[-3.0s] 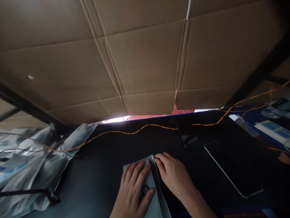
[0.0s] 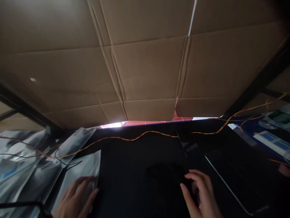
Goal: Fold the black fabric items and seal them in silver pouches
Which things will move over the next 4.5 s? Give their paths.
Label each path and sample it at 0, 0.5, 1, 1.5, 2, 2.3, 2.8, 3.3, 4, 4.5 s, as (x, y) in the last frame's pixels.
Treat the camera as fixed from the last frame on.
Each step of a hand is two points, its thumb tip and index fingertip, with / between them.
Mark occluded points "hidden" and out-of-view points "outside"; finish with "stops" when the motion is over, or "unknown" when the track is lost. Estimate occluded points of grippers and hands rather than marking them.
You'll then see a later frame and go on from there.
translucent silver zip pouch: (82, 183) (77, 184) (72, 186) stops
black fabric item: (170, 188) (163, 184) (160, 184) (158, 192) (153, 196) (153, 190) (150, 191) (152, 192) stops
right hand: (185, 184)/(184, 178) (162, 198)/(154, 184) (178, 173)/(176, 166) (190, 175)/(185, 170) (180, 179)/(180, 183) (181, 166)/(174, 160) (172, 202)/(166, 175) outside/(165, 169) outside/(160, 180) (171, 206)/(162, 177)

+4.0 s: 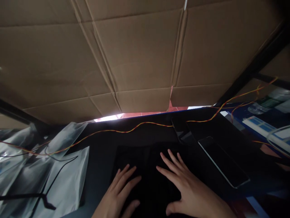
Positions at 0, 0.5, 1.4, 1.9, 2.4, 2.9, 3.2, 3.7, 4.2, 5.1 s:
black fabric item: (149, 179) (148, 178) (148, 176) (149, 176) (150, 178) (152, 177) (156, 177) (161, 174) (151, 177) (151, 179)
left hand: (135, 199)/(141, 177) (137, 210)/(134, 170) (117, 156)/(122, 154) unknown
right hand: (169, 216)/(157, 168) (167, 190)/(158, 165) (175, 142)/(168, 145) (173, 204)/(164, 193) (171, 174)/(169, 168) (169, 170)/(162, 165) (191, 165)/(191, 156) (190, 159)/(194, 164) (170, 169)/(160, 163) (177, 161)/(181, 170)

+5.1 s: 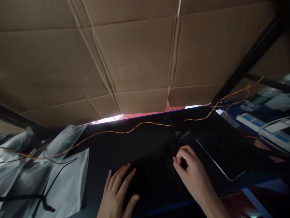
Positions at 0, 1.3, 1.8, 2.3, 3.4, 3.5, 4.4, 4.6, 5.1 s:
translucent silver zip pouch: (65, 183) (65, 183) (65, 183) (104, 186) (137, 177) (135, 177) (137, 178) (138, 178) (139, 184)
black fabric item: (152, 176) (151, 180) (152, 177) (161, 184) (160, 180) (158, 180) (159, 180) (159, 178) (156, 178)
left hand: (135, 191)/(135, 170) (140, 201)/(149, 197) (100, 186)/(103, 178) (118, 182)/(117, 192) (145, 187)/(149, 189) (142, 188)/(146, 183) outside/(144, 170) (152, 217)/(146, 171) outside/(150, 173)
right hand: (176, 157)/(180, 165) (158, 199)/(155, 194) (146, 198)/(139, 175) (157, 211)/(147, 197) (148, 201)/(137, 175) (148, 205)/(137, 170) (151, 207)/(139, 176) (145, 182)/(136, 165) (147, 208)/(133, 181)

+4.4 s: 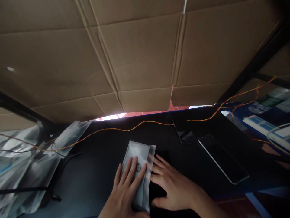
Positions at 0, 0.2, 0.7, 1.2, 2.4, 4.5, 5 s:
translucent silver zip pouch: (137, 174) (138, 174) (138, 181) (135, 180) (134, 182) (141, 185) (135, 170)
black fabric item: (159, 179) (159, 176) (156, 176) (155, 183) (149, 186) hidden hidden
left hand: outside/(144, 167) (151, 215)/(146, 169) (148, 215)/(150, 171) (139, 217)/(142, 171) (142, 205)/(144, 168) unknown
right hand: (150, 204)/(140, 173) (146, 179)/(137, 163) (146, 204)/(134, 178) (148, 214)/(138, 191) (154, 201)/(142, 188) (171, 164)/(166, 169) (170, 169)/(162, 158)

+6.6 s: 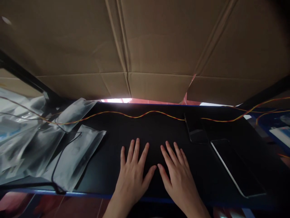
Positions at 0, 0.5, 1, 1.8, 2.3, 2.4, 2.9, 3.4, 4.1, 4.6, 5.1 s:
translucent silver zip pouch: (76, 157) (100, 159) (127, 161) (136, 172) (132, 167) (131, 167) (135, 177) (95, 161) (82, 160) stops
black fabric item: hidden hidden hidden hidden hidden hidden hidden (147, 167) (153, 162) (166, 167) (163, 168)
right hand: (160, 164)/(160, 146) (160, 164)/(161, 147) (162, 164)/(161, 148) (158, 145)/(160, 141) (152, 185)/(151, 189) (150, 196)/(150, 199) (143, 167)/(139, 156) (160, 162)/(156, 158) (155, 164)/(148, 162) (198, 165)/(200, 153) (208, 172)/(204, 168)

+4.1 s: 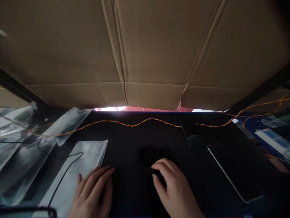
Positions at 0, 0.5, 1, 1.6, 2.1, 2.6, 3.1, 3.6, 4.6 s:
black fabric item: (154, 173) (167, 177) (164, 178) (161, 183) (163, 184) (153, 179) (152, 180) (154, 181) (155, 179)
left hand: (108, 182)/(115, 170) (136, 190)/(150, 176) (121, 184)/(129, 171) (108, 199)/(132, 186) (136, 200)/(145, 189) (137, 189)/(143, 166) (140, 216)/(140, 175) (128, 204)/(135, 172) unknown
right hand: (156, 174)/(149, 172) (199, 171)/(199, 159) (209, 178)/(204, 174) (193, 166)/(186, 167) (184, 174)/(179, 168) (168, 193)/(157, 169) (170, 204)/(157, 186) (178, 192)/(167, 175) (175, 212)/(168, 199)

